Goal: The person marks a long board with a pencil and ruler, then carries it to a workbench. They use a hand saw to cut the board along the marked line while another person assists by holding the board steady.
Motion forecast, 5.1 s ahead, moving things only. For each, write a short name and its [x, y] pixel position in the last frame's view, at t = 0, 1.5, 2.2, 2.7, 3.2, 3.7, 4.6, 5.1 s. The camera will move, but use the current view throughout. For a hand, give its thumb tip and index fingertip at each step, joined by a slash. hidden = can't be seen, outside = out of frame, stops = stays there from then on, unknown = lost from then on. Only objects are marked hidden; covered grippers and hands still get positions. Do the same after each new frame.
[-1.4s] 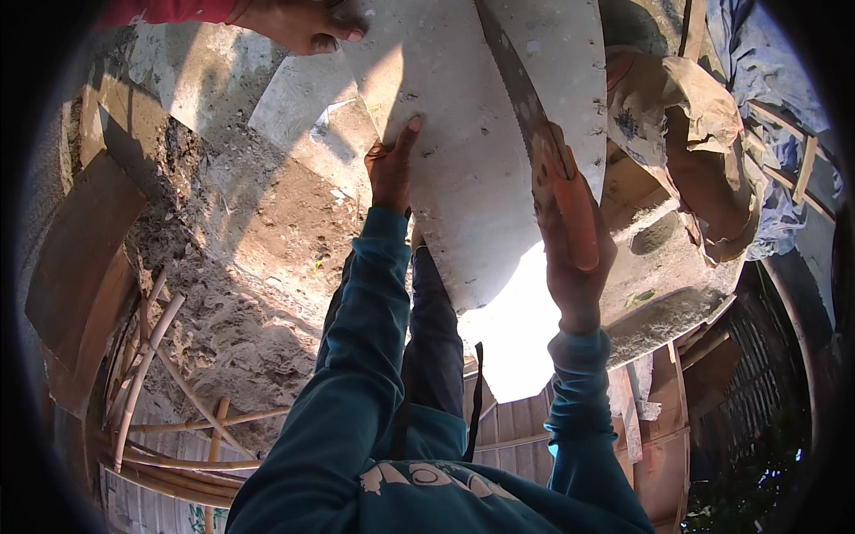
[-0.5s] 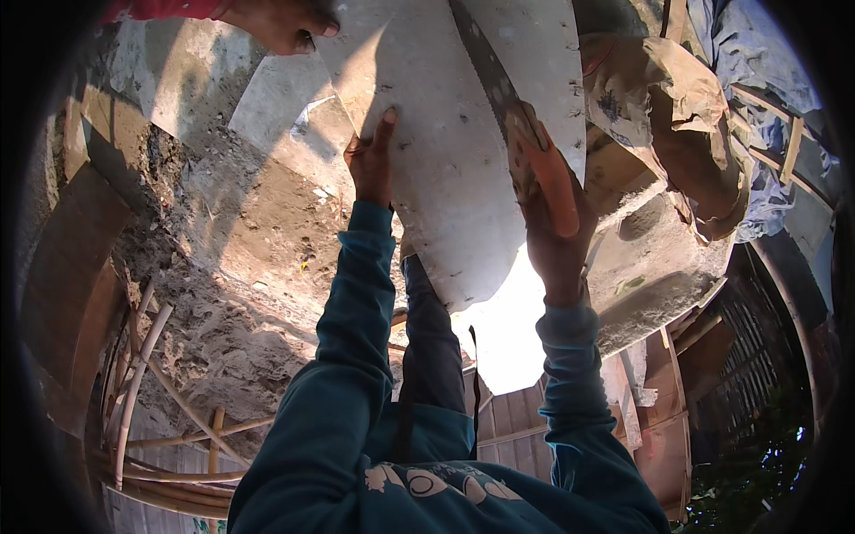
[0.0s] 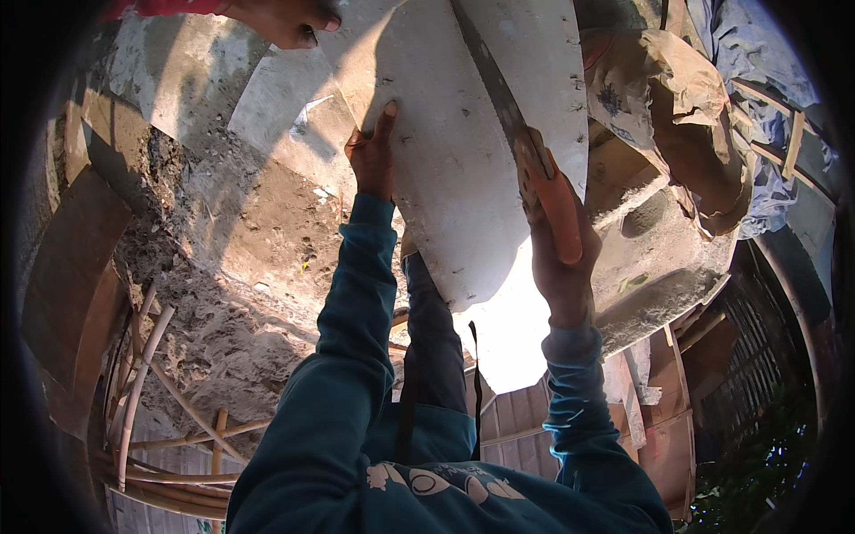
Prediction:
hand saw with orange handle: [521, 138] [520, 126] [526, 173] [529, 179] [535, 192] [538, 205] [507, 133] [505, 122]
left hand: [400, 109]/[396, 111] [402, 109]/[400, 109] [390, 110]/[388, 106] [391, 105]/[390, 106] [393, 107]/[390, 115] [395, 100]/[388, 116] [383, 98]/[381, 100] [395, 103]/[388, 98]
right hand: [540, 203]/[554, 162] [566, 244]/[577, 207] [548, 255]/[556, 213] [548, 255]/[560, 224] [550, 265]/[562, 234] [551, 282]/[563, 248] [527, 207]/[537, 172] [520, 189]/[533, 152]

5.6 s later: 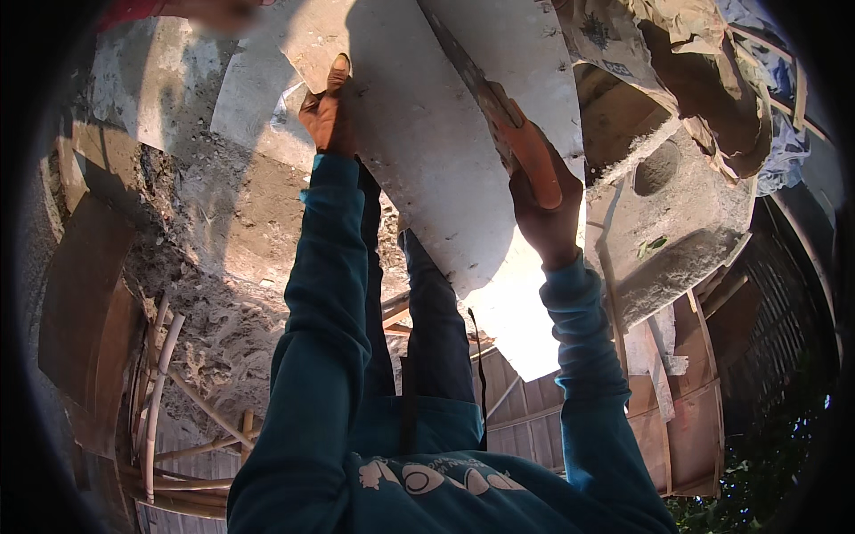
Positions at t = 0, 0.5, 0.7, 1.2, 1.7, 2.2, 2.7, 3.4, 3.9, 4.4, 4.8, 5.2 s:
hand saw with orange handle: [488, 96] [467, 83] [480, 85] [487, 85] [480, 78] [547, 237] [531, 217] [540, 199] [550, 213] [569, 209] [572, 227] [566, 230]
long white board: [452, 91] [440, 86] [450, 88] [467, 114] [468, 115] [475, 125] [463, 124] [476, 122] [474, 131] [472, 150] [468, 152] [462, 154]
left hand: [349, 71]/[344, 91] [314, 75]/[322, 90] [336, 71]/[342, 88] [398, 138]/[393, 136] [398, 136]/[393, 133] [394, 134]/[395, 132] [381, 132]/[383, 130] [389, 127]/[390, 125] [384, 127]/[372, 112] [384, 122]/[380, 121] stops
right hand: [520, 172]/[527, 126] [494, 151]/[503, 107] [506, 159]/[516, 117] [513, 154]/[520, 116] [505, 156]/[510, 106] [572, 349]/[588, 314] [562, 308]/[574, 272] [556, 267]/[566, 224] [578, 302]/[592, 272] [607, 302]/[618, 268] [603, 315]/[614, 278] [587, 319]/[601, 279]

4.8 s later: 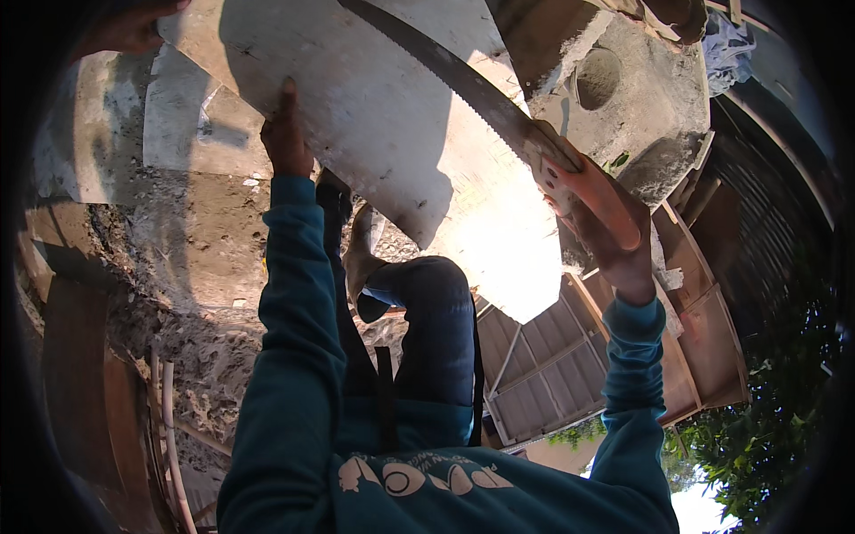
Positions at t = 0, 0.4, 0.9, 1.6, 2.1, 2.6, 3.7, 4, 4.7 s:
hand saw with orange handle: [508, 120] [501, 123] [485, 118] [477, 110] [481, 98] [504, 63] [434, 58] [477, 108] [458, 89]
long white board: [387, 93] [382, 98] [382, 91] [395, 93] [391, 92] [407, 94] [394, 88] stops
left hand: [295, 90]/[290, 91] [296, 89]/[291, 88] [287, 75]/[298, 98] [292, 69]/[299, 116] [303, 80]/[282, 120] [315, 74]/[295, 111] [294, 76]/[300, 95] [289, 70]/[293, 86] [281, 74]/[298, 106]
right hand: [577, 209]/[575, 163] [559, 216]/[560, 166] [558, 230]/[554, 173] [548, 221]/[546, 159] [565, 204]/[560, 154] [621, 162]/[614, 158] [498, 141]/[487, 90] [551, 214]/[553, 177] [509, 161]/[502, 120]

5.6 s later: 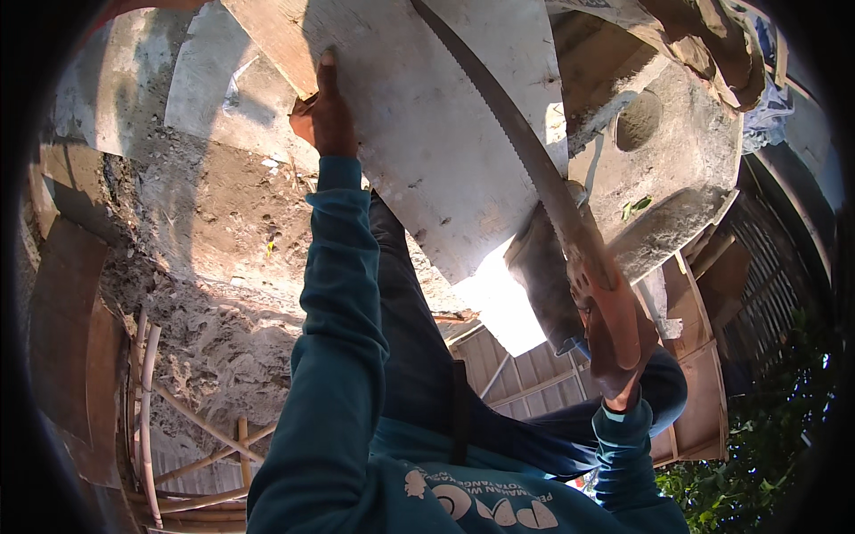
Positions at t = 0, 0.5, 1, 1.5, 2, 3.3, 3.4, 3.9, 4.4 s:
hand saw with orange handle: [537, 163] [537, 172] [544, 178] [546, 181] [545, 195] [490, 88] [537, 182] [529, 188] [530, 177]
left hand: [330, 59]/[338, 93] [329, 55]/[336, 97] [327, 57]/[334, 98] [329, 55]/[336, 99] [327, 54]/[337, 96] [333, 57]/[347, 82] [325, 55]/[337, 87] [329, 64]/[334, 84] [328, 50]/[330, 73]
right hand: [590, 291]/[598, 236] [581, 284]/[589, 237] [586, 281]/[590, 236] [590, 287]/[598, 237] [589, 294]/[590, 260] [525, 153]/[522, 114] [573, 264]/[578, 223] [572, 289]/[572, 259] [569, 266]/[570, 231]

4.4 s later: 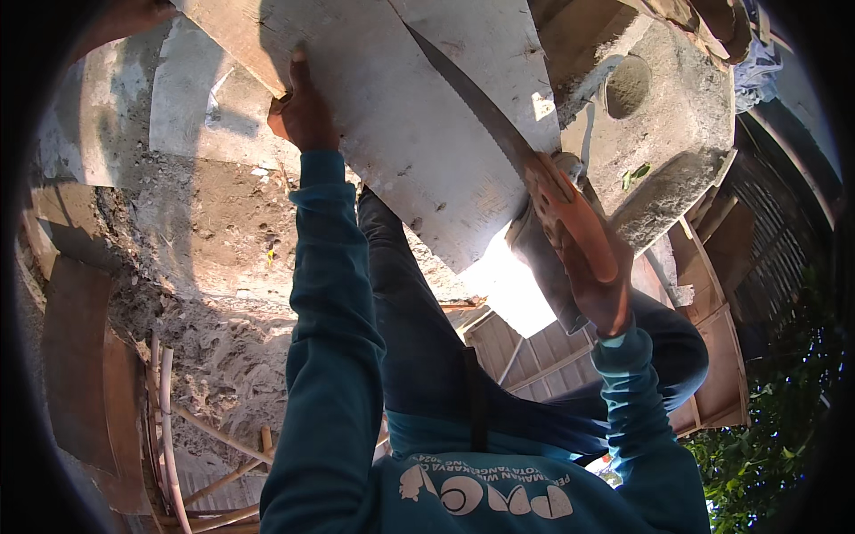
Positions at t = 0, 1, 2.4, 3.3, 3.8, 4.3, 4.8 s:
hand saw with orange handle: [518, 150] [535, 186] [524, 181] [492, 123] [510, 155] [510, 169] [494, 147]
long white board: [425, 80] [423, 87] [427, 101] [445, 97] [447, 98] [440, 98] [438, 99]
left hand: [295, 50]/[302, 73] [303, 50]/[306, 63] [296, 57]/[312, 82] [314, 46]/[317, 68] [316, 49]/[327, 69] [311, 45]/[315, 72] [326, 61]/[295, 76]
right hand: [570, 239]/[566, 202] [586, 269]/[583, 238] [565, 242]/[559, 208] [535, 195]/[530, 166] [545, 222]/[541, 196] [541, 228]/[538, 211] [522, 196]/[518, 173]

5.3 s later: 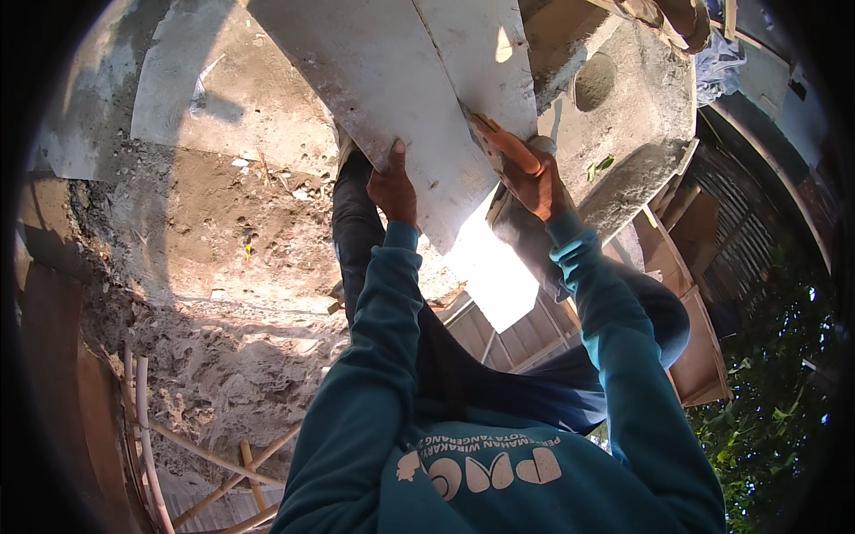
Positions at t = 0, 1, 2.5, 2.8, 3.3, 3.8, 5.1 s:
hand saw with orange handle: [481, 128] [482, 1] [518, 85] [490, 51] [511, 84] [536, 113] [493, 75]
long white board: [427, 73] [432, 71] [441, 60] [444, 65] [442, 66] [436, 65] [445, 69]
left hand: [400, 142]/[392, 148] [346, 29]/[324, 60] [352, 18]/[330, 29] [358, 27]/[347, 42] [346, 21]/[340, 36] [337, 20]/[331, 40] [348, 24]/[335, 61]
right hand: [504, 164]/[502, 150] [488, 5]/outside [560, 161]/[553, 121] [516, 106]/[511, 71] [539, 139]/[534, 108] [567, 172]/[566, 140] [516, 127]/[516, 93]

